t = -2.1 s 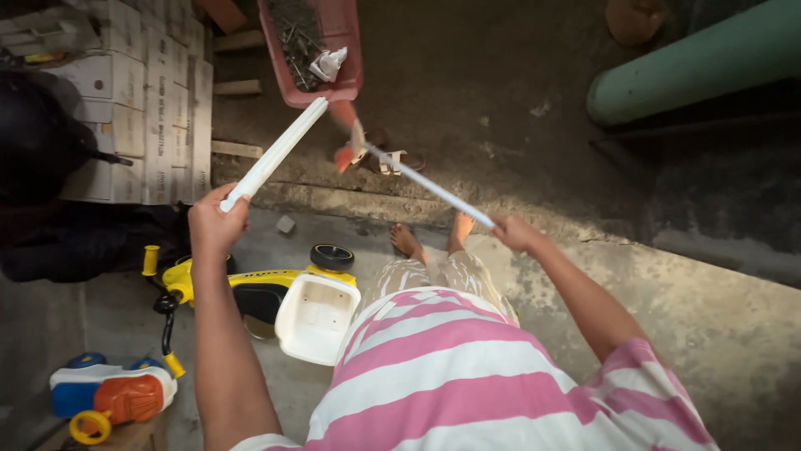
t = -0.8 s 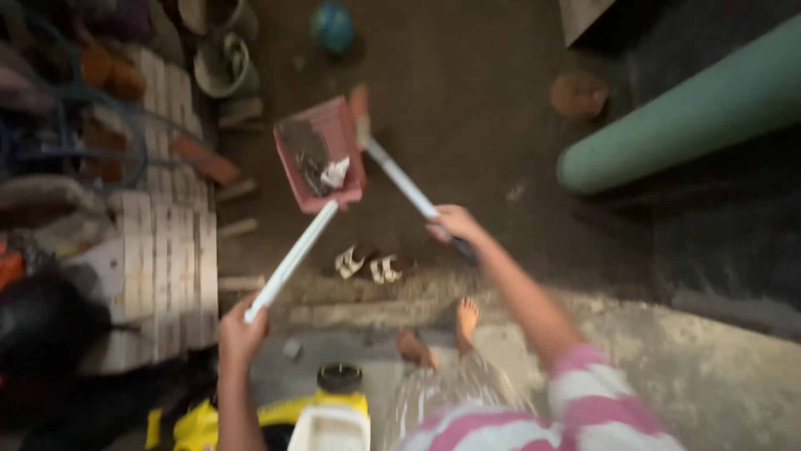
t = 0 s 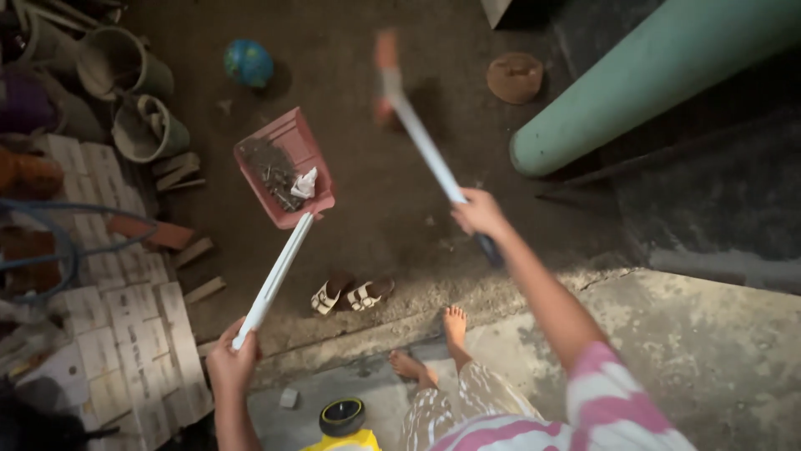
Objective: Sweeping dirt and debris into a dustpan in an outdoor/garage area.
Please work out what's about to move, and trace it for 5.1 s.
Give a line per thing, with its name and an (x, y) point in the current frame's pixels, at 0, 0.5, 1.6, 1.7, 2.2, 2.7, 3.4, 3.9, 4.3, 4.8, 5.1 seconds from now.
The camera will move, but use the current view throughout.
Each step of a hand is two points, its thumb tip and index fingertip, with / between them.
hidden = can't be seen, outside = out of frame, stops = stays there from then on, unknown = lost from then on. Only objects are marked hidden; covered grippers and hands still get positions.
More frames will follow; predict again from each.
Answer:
pink dustpan with long white handle: (290, 178) (326, 165) (385, 210) (391, 219) (449, 264) (541, 288) (599, 310) (629, 316) (631, 317) (629, 315) (613, 311)
orange-bristled broom: (428, 150) (511, 103) (505, 228) (529, 256) (515, 313) (625, 378) (760, 375) (756, 358) (730, 335) (745, 344) (771, 351)
left hand: (252, 334)/(245, 324) (280, 310)/(273, 301) (300, 349)/(294, 333) (299, 354)/(292, 338) (346, 373)/(339, 355) (431, 392)/(420, 371) (496, 419)/(482, 395) (523, 422)/(507, 399) (521, 422)/(504, 398) (511, 413)/(498, 387) (496, 407)/(483, 384)
right hand: (456, 202)/(449, 195) (512, 153)/(512, 150) (524, 259)/(514, 260) (547, 291)/(540, 293) (543, 351)/(532, 346) (654, 437)/(644, 418) outside/(785, 409) (778, 422)/(771, 401) (728, 400)/(730, 382) (757, 416)/(750, 403) (775, 421)/(771, 405)

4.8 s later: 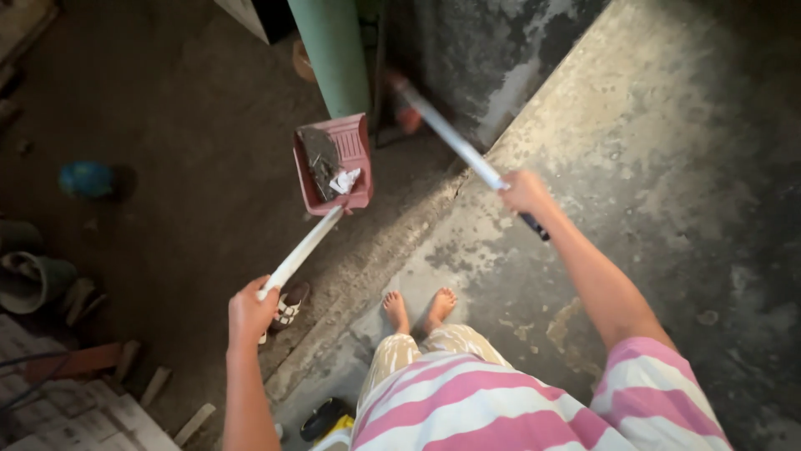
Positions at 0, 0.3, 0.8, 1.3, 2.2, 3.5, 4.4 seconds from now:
pink dustpan with long white handle: (335, 173) (319, 176) (318, 180) (351, 176) (482, 162) outside outside
orange-bristled broom: (463, 148) (476, 141) (445, 172) (496, 179) (588, 212) outside outside
left hand: (278, 287)/(270, 277) (262, 289)/(256, 281) (253, 286)/(248, 275) (265, 268)/(263, 256) (366, 227)/(363, 210) (682, 61)/(675, 47) outside
right hand: (500, 192)/(499, 187) (507, 187)/(508, 179) (492, 228)/(492, 224) (532, 207)/(544, 205) (643, 219)/(630, 219) outside outside

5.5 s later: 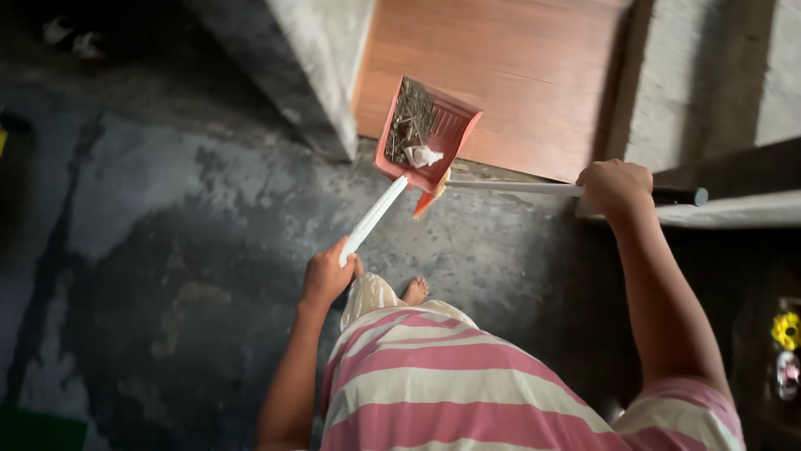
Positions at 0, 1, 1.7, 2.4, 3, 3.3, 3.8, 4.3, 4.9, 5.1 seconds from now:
pink dustpan with long white handle: (423, 143) (112, 236) (29, 186) outside outside outside outside outside outside outside
orange-bristled broom: (532, 188) (248, 165) (253, 189) (170, 226) (121, 136) (100, 175) (75, 71) (2, 147) outside outside
left hand: (351, 255)/(345, 237) (99, 389)/(84, 377) (36, 350)/(20, 341) outside outside outside outside outside outside outside
right hand: (598, 188)/(579, 186) (300, 189)/(297, 181) (274, 175)/(280, 171) (210, 201)/(214, 200) (149, 134)/(160, 134) (143, 150)/(153, 152) (104, 75)/(111, 74) (37, 149)/(47, 148) (13, 95)/(27, 94) (23, 119)/(37, 121)

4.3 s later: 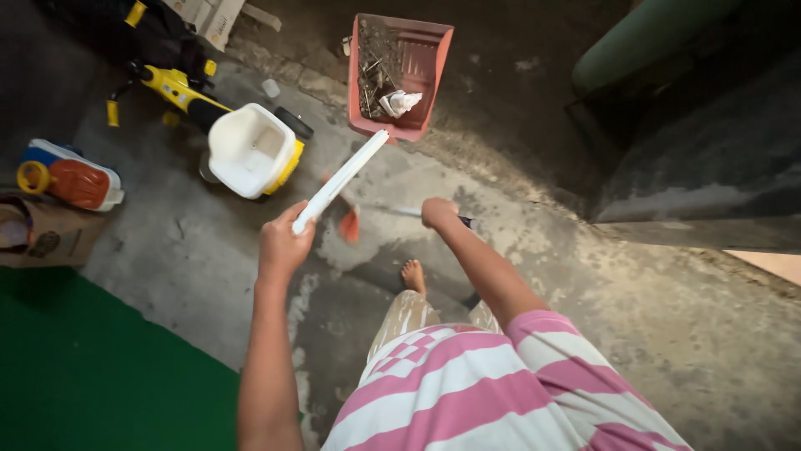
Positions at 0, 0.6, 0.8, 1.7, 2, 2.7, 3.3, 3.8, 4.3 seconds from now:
pink dustpan with long white handle: (396, 88) (386, 66) (420, 70) (526, 152) (550, 189) (574, 212) (558, 232) (554, 249) (588, 281)
orange-bristled broom: (398, 209) (467, 168) (452, 206) (595, 290) (624, 229) (617, 288) (712, 435) (612, 332) (675, 333)
left hand: (310, 220)/(303, 203) (282, 165)/(281, 147) (305, 157)/(306, 140) (389, 213)/(389, 194) (414, 252)/(414, 232) (424, 271)/(428, 252) (419, 264)/(423, 245) (413, 270)/(419, 252) (450, 284)/(457, 268)
right hand: (432, 220)/(432, 216) (502, 201)/(503, 196) (499, 224)/(498, 222) (639, 303)/(641, 300) (639, 270)/(639, 276) (642, 297)/(646, 296) outside (633, 351)/(635, 349) (701, 394)/(698, 373)

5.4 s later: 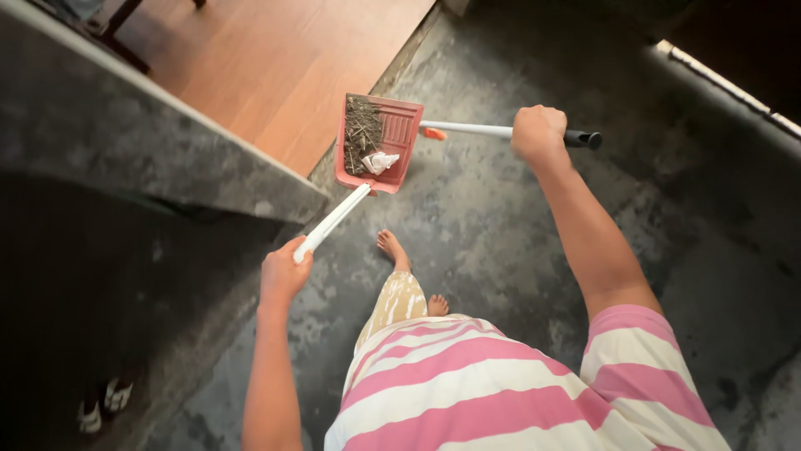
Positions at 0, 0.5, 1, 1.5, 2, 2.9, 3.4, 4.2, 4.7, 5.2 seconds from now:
pink dustpan with long white handle: (377, 150) (345, 12) outside outside outside outside outside outside outside outside
orange-bristled broom: (488, 129) (456, 25) outside outside outside outside outside outside outside outside
left hand: (309, 253)/(302, 237) (287, 108)/(281, 98) outside outside outside outside outside outside outside outside
right hand: (528, 141)/(526, 139) (496, 27)/(494, 30) outside outside outside outside outside outside outside outside

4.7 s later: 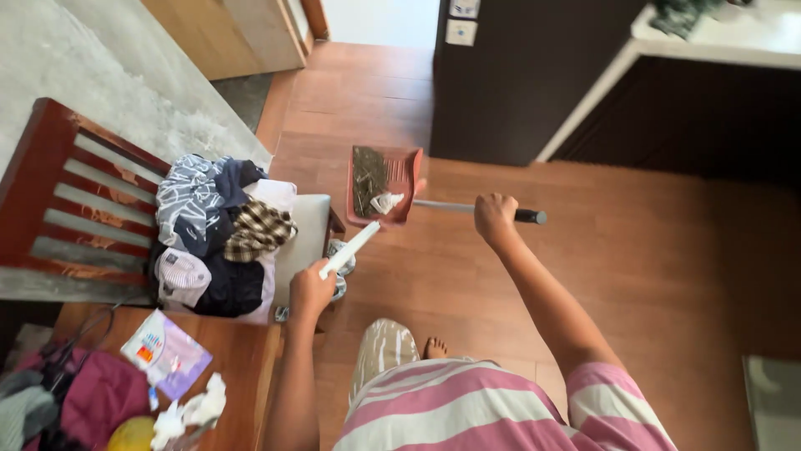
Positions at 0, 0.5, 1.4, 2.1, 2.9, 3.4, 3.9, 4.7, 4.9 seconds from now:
pink dustpan with long white handle: (383, 192) (339, 50) outside outside outside outside outside outside outside
orange-bristled broom: (461, 207) (395, 44) outside outside outside outside outside outside outside
left hand: (331, 271)/(326, 261) (296, 112)/(290, 106) outside outside outside outside outside outside outside
right hand: (486, 212)/(484, 214) (421, 72)/(421, 76) outside outside outside outside outside outside outside

